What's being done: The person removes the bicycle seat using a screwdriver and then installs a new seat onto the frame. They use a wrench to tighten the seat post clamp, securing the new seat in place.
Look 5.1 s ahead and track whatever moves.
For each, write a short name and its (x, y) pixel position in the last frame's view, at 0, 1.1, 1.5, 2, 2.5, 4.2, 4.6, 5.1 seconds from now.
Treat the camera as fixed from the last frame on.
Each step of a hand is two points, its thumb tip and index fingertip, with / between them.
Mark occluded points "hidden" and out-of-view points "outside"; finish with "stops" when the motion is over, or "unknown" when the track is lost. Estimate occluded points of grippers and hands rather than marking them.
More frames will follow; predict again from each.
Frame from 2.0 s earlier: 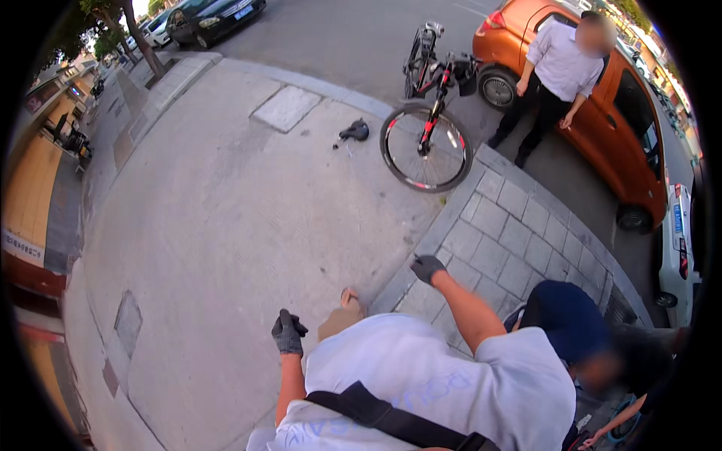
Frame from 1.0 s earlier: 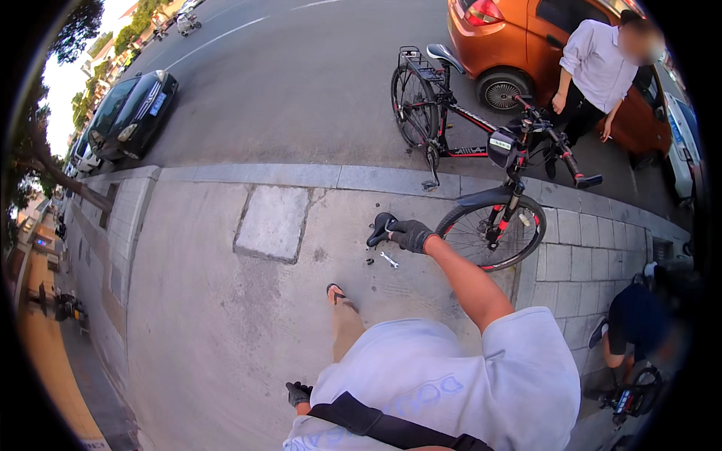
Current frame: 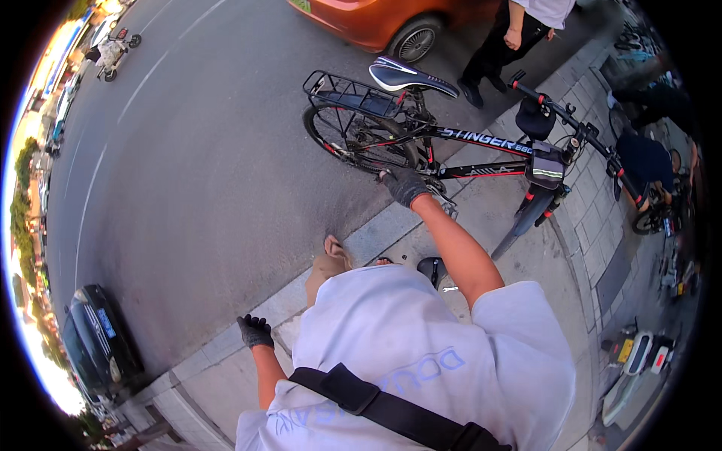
left hand: (235, 315)/(247, 313) (411, 85)/(417, 71) (416, 89)/(420, 77) (423, 88)/(425, 77) (426, 85)/(421, 80) (405, 84)/(420, 70) (415, 92)/(432, 74) (415, 93)/(432, 74)
right hand: (386, 177)/(389, 173) (406, 107)/(415, 102) (407, 109)/(419, 104) (410, 105)/(423, 104) (402, 115)/(395, 113) (417, 99)/(429, 109) (414, 104)/(424, 109) (414, 107)/(425, 113)

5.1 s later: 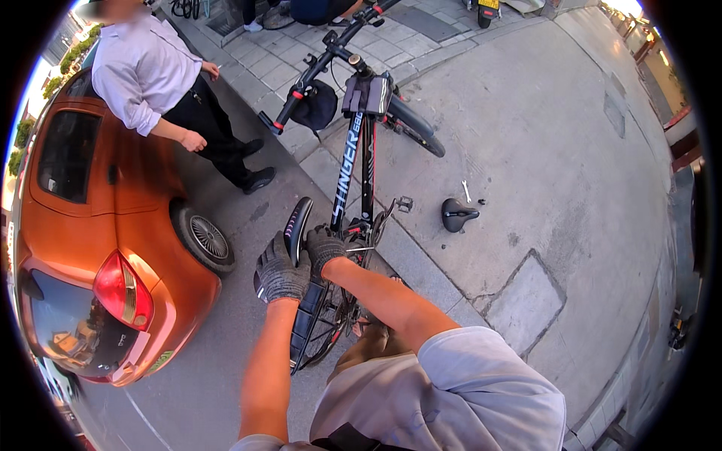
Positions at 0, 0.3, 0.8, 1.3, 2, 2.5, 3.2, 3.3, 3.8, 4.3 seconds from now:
L-shaped metal hex key: hidden hidden hidden (541, 168) (544, 57) (510, 8) outside outside outside outside
left hand: (302, 255)/(275, 232) (303, 255)/(276, 234) (304, 267)/(271, 255) (531, 168)/(522, 173) (544, 54)/(542, 58) (510, 6)/(509, 9) outside outside outside outside
right hand: (308, 253)/(313, 239) (323, 264)/(322, 243) (478, 241)/(477, 246) (547, 165)/(539, 173) (546, 53)/(543, 62) (511, 7)/(509, 11) outside outside outside outside

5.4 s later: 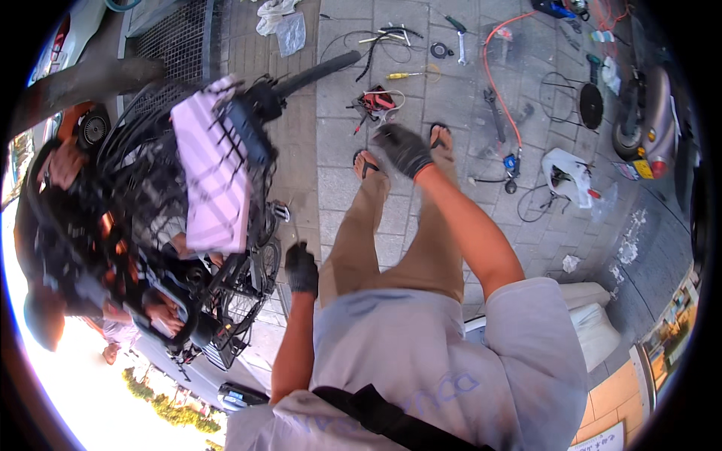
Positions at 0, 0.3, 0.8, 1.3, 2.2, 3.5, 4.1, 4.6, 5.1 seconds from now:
yellow-handled screwdriver: (402, 76) (400, 75) (417, 90) (352, 184) (252, 345) (264, 347) (249, 363) (234, 369) (222, 373)
L-shaped metal hex key: (317, 302) (301, 274) (334, 308) (319, 289) (345, 357) hidden hidden hidden hidden
left hand: (303, 250)/(306, 247) (316, 300)/(317, 301) (341, 322)/(346, 322) (339, 287)/(344, 288) (345, 356)/(348, 349) (319, 385)/(322, 381) (307, 389)/(309, 387) (290, 391)/(292, 389) (271, 389)/(273, 387)
right hand: (377, 143)/(380, 138) (407, 87)/(403, 78) (419, 106)/(414, 93) (472, 104)/(476, 100) (258, 345)/(255, 339) (265, 350)/(263, 345) (251, 365)/(251, 362) (253, 364)/(253, 362) (225, 374)/(224, 371)

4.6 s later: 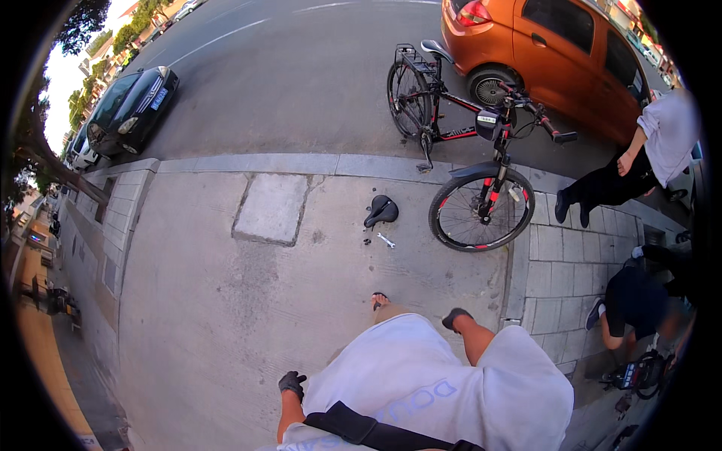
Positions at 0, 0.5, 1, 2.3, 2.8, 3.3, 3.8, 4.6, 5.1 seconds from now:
yellow-handled screwdriver: (443, 261) (361, 169) (396, 146) (420, 74) stops
left hand: (294, 373)/(294, 371) (250, 280)/(253, 284) (284, 112)/(285, 116) (431, 78)/(442, 78) (437, 75)/(443, 77) (437, 79)/(445, 80) (437, 74)/(443, 76) (436, 75)/(444, 76) (439, 80)/(446, 81)
right hand: (446, 321)/(454, 325) (360, 176)/(367, 179) (394, 150)/(392, 155) (414, 76)/(411, 76) (416, 78)/(414, 79) (416, 79)/(415, 77) (419, 79)/(416, 71) (421, 75)/(423, 76) (418, 74)/(420, 78)

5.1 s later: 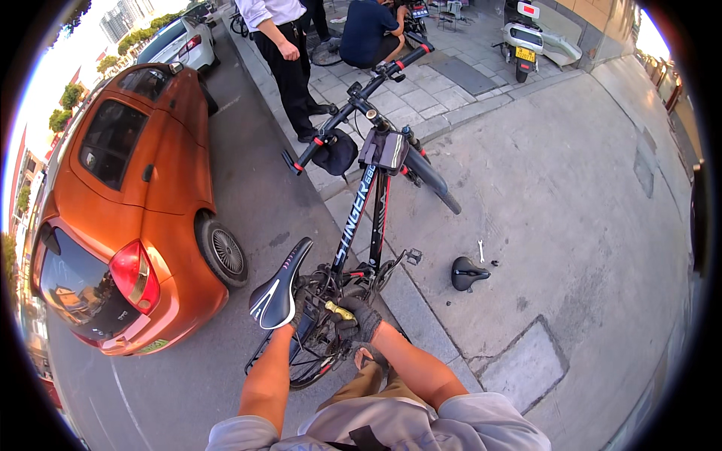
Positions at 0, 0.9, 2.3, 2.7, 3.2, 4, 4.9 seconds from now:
yellow-handled screwdriver: (333, 307) (327, 309) (418, 338) (428, 359) (435, 327) (440, 319) (441, 317)
L-shaped metal hex key: hidden hidden (337, 316) (341, 276) (340, 310) (325, 282) (340, 362)
red bicycle reflector: hidden hidden hidden hidden (320, 278) (318, 263) (319, 262)
left hand: (299, 293)/(292, 283) (308, 278)/(309, 275) (305, 265)/(308, 275) (314, 262)/(309, 267) (298, 272)/(307, 280) (317, 281)/(312, 282) (331, 321)/(335, 310)
right hand: (332, 313)/(332, 309) (331, 312)/(334, 303) (412, 341)/(413, 338) (418, 361)/(422, 355) (430, 331)/(430, 333) (437, 324)/(438, 328) (353, 368)/(345, 366)

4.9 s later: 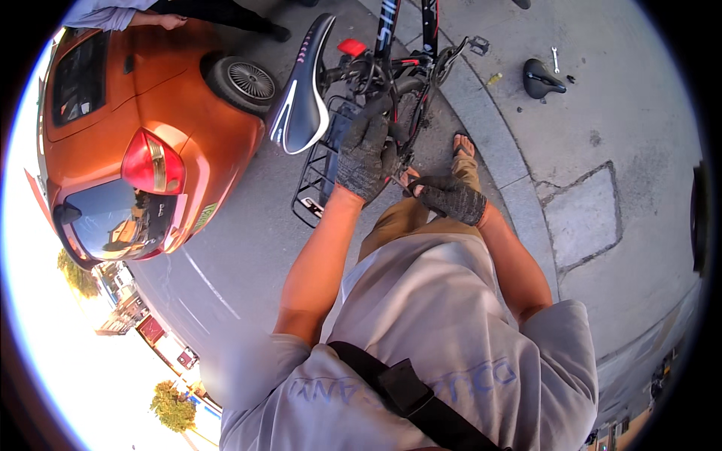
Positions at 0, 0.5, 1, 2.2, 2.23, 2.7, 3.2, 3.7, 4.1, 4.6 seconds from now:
L-shaped metal hex key: (400, 184) (378, 117) (352, 98) (346, 98) (343, 96) hidden hidden hidden hidden hidden
left hand: (382, 125)/(386, 109) (279, 79)/(269, 63) (305, 77)/(311, 70) (294, 69)/(297, 72) (295, 70)/(298, 72) (294, 70)/(300, 75) (303, 58)/(304, 64) (309, 56)/(306, 60) (311, 54)/(303, 59) (319, 63)/(303, 63)
right hand: (418, 191)/(408, 187) (384, 124)/(380, 128) (373, 113)/(368, 116) (360, 121)/(355, 125) (359, 121)/(354, 125) (373, 90)/(371, 91) (366, 98)/(364, 94) (372, 92)/(372, 91) (366, 90)/(374, 90) (368, 108)/(367, 108)

